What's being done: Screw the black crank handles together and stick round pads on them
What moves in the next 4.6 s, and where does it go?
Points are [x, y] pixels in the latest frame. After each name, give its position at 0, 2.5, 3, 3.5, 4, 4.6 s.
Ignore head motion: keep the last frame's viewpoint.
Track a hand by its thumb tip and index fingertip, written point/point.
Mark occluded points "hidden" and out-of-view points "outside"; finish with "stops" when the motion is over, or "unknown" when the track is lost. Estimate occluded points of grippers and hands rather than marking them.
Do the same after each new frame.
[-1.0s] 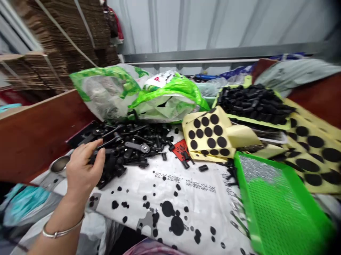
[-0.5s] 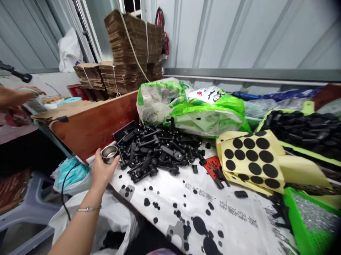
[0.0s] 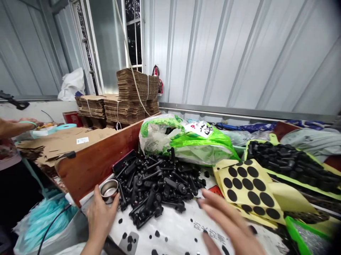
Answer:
small steel cup: [109, 191] [111, 193] [163, 236] [169, 238] [171, 240] [177, 244]
steel thermos with green sleeve: hidden [171, 166] [197, 237] [196, 235] [196, 234] [197, 238]
left hand: [117, 191]/[96, 185] [122, 196]/[109, 184] [163, 251]/[158, 216] outside/[166, 219] outside/[168, 220] outside/[176, 224]
right hand: [194, 223]/[185, 201] [165, 171]/[168, 160] outside/[195, 234] [201, 254]/[200, 232] [200, 254]/[198, 233] outside/[202, 236]

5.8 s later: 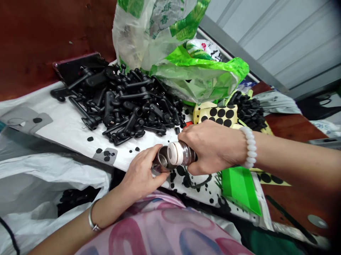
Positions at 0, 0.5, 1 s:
steel thermos with green sleeve: [186, 154] [184, 157] [204, 157]
left hand: [164, 169]/[163, 146] [163, 171]/[163, 147] [161, 166]/[157, 141]
right hand: [190, 163]/[190, 152] [187, 166]/[190, 153] [198, 172]/[195, 152]

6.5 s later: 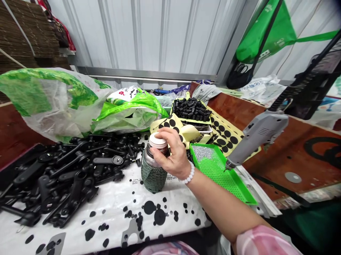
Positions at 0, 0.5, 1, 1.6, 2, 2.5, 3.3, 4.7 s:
small steel cup: hidden hidden outside [118, 192] stops
steel thermos with green sleeve: [155, 164] [155, 162] [158, 159] [156, 165] [158, 175] [152, 180] [141, 171] [141, 168]
right hand: [154, 149]/[156, 137] [149, 166]/[167, 128] [151, 177]/[169, 139] [153, 181]/[159, 147] [161, 189]/[153, 158] [161, 187]/[144, 164] [150, 174]/[131, 159] [151, 171]/[131, 157]

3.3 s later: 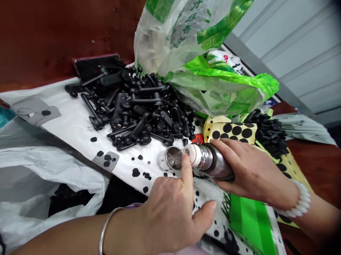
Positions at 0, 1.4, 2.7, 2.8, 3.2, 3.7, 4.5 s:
steel thermos with green sleeve: [212, 161] [216, 159] [213, 170] [217, 170] [242, 171] [247, 178] [273, 185]
left hand: [209, 199]/[184, 154] [208, 196]/[185, 152] [207, 191]/[200, 155] [220, 197]/[216, 156] [199, 178]/[200, 146] [252, 190]/[251, 186] [250, 188]/[250, 157]
right hand: [218, 170]/[211, 142] [223, 169]/[215, 141] [206, 186]/[214, 149] [207, 188]/[221, 150] [221, 183]/[260, 159] [219, 189]/[270, 172] [333, 199]/[309, 168]

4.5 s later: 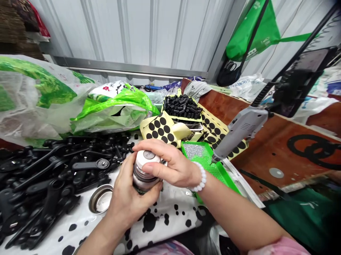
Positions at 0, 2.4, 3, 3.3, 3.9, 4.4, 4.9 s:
steel thermos with green sleeve: [145, 172] outside [27, 119] [34, 121] [25, 124] [22, 125] [28, 126]
translucent plastic bag with green trim: [37, 99] hidden [95, 103] [96, 102] stops
left hand: [156, 178]/[143, 154] outside [43, 121]/[5, 105] [49, 122]/[16, 110] [43, 125]/[7, 113] [42, 127]/[0, 118] [47, 130]/[7, 117]

